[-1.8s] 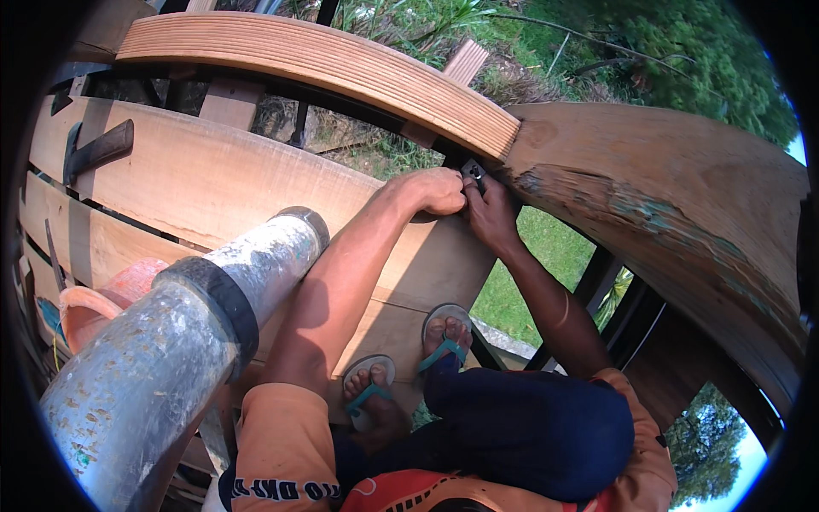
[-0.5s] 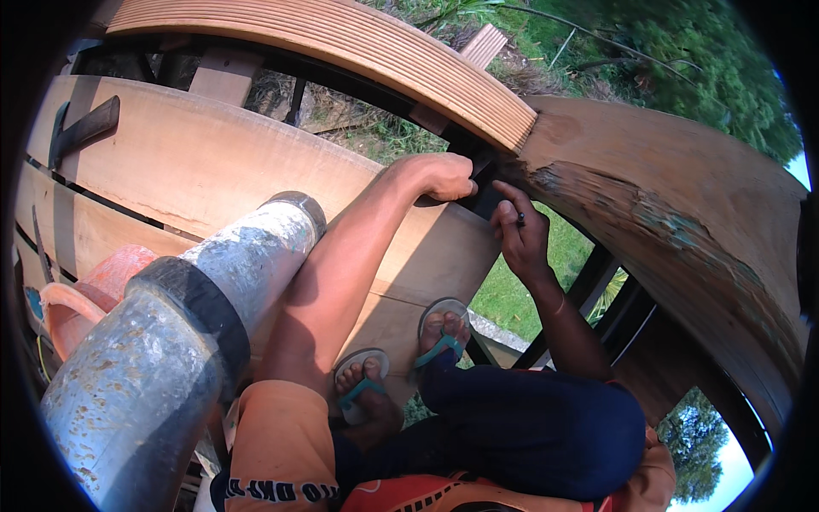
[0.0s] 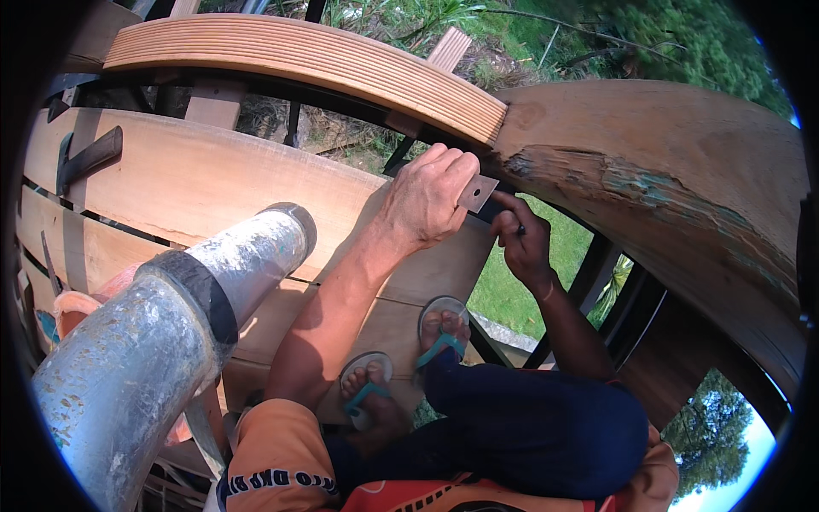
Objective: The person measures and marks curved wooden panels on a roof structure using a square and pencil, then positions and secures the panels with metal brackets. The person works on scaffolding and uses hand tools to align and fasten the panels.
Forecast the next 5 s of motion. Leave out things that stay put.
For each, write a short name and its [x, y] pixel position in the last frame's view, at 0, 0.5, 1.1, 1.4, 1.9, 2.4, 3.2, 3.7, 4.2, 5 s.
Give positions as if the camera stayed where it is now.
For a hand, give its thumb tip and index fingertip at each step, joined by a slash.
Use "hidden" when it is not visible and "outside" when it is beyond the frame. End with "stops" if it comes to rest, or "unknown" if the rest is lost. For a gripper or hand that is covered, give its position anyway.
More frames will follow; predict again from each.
steel try square with blue handle: [463, 197] [493, 302] [447, 258] [427, 257] [429, 260] [431, 256] [434, 254] stops
dark green pencil: [520, 230] [541, 264] [458, 300] [442, 299] [440, 273] [443, 264] [444, 268] [446, 268] [444, 272] [518, 251]
left hand: [469, 194]/[470, 181] [615, 336]/[614, 297] [502, 184]/[467, 186] [490, 201]/[468, 184] [468, 186]/[445, 171] [468, 181]/[442, 169] [470, 187]/[446, 177] stops
right hand: [500, 217]/[494, 197] [517, 248]/[501, 222] [439, 296]/[428, 305] [425, 289]/[416, 296] [419, 276]/[422, 299] [422, 270]/[436, 299] [427, 274]/[437, 302] [431, 275]/[442, 301] [430, 277]/[446, 300] [501, 257]/[500, 242]

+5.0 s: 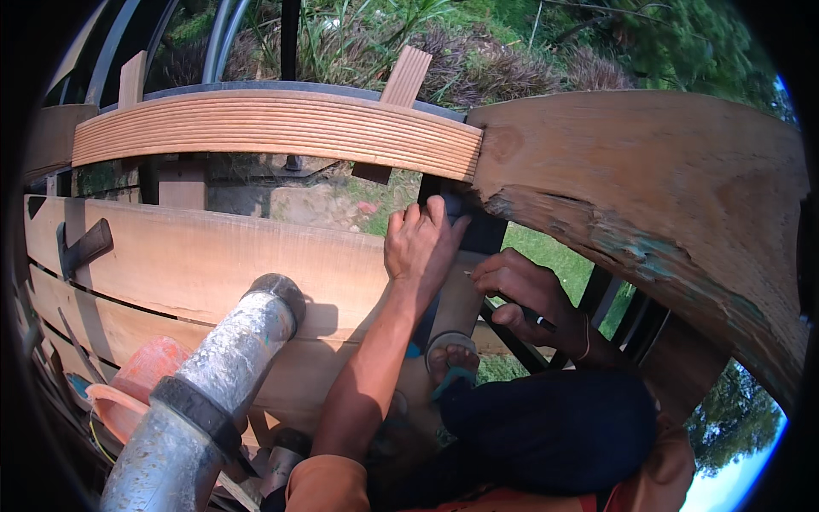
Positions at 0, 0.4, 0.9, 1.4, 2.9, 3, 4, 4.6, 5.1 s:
steel try square with blue handle: [433, 292] [436, 293] [441, 292] [446, 283] [448, 285] [447, 285] [451, 287] [447, 286] [443, 282]
dark green pencil: [505, 298] [548, 308] [456, 193] [455, 160] [459, 168] [459, 167] [463, 182] [456, 163] [445, 155]
left hand: [464, 219]/[436, 213] [468, 217]/[441, 209] [470, 208]/[441, 192] [475, 207]/[447, 192] [475, 209]/[448, 195] [475, 209]/[448, 195] [482, 210]/[455, 192] [475, 207]/[448, 193] [467, 204]/[439, 191]
right hand: [487, 309]/[486, 289] [517, 290]/[512, 276] [453, 199]/[455, 185] [450, 169]/[460, 160] [454, 174]/[460, 165] [454, 174]/[461, 165] [463, 187]/[467, 179] [456, 167]/[458, 158] [447, 164]/[443, 151]

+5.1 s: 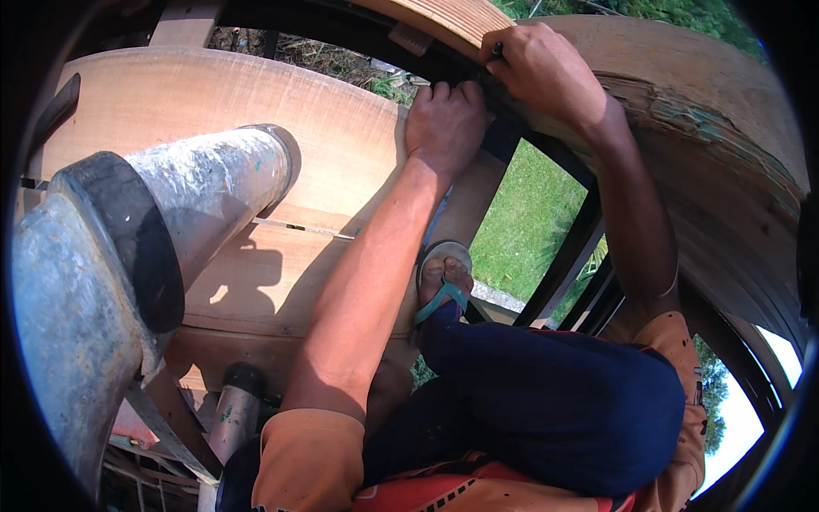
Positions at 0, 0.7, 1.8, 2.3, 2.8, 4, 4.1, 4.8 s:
steel try square with blue handle: [448, 195] [449, 194] [411, 208] [405, 211] [396, 221] [387, 218] stops
dark green pencil: [495, 54] [499, 52] [447, 211] [445, 190] [429, 205] [395, 172] [402, 170] [407, 175]
left hand: [489, 118]/[465, 98] [490, 117]/[468, 97] [451, 149]/[431, 126] [426, 174]/[414, 140] outside [434, 43]/[494, 22] [433, 47]/[497, 19] [440, 66]/[505, 14]
right hand: [495, 61]/[493, 50] [498, 59]/[498, 49] [449, 223]/[454, 209] [426, 218]/[442, 175] [415, 220]/[415, 169] [392, 193]/[399, 152] [397, 190]/[405, 149] [397, 201]/[406, 152]

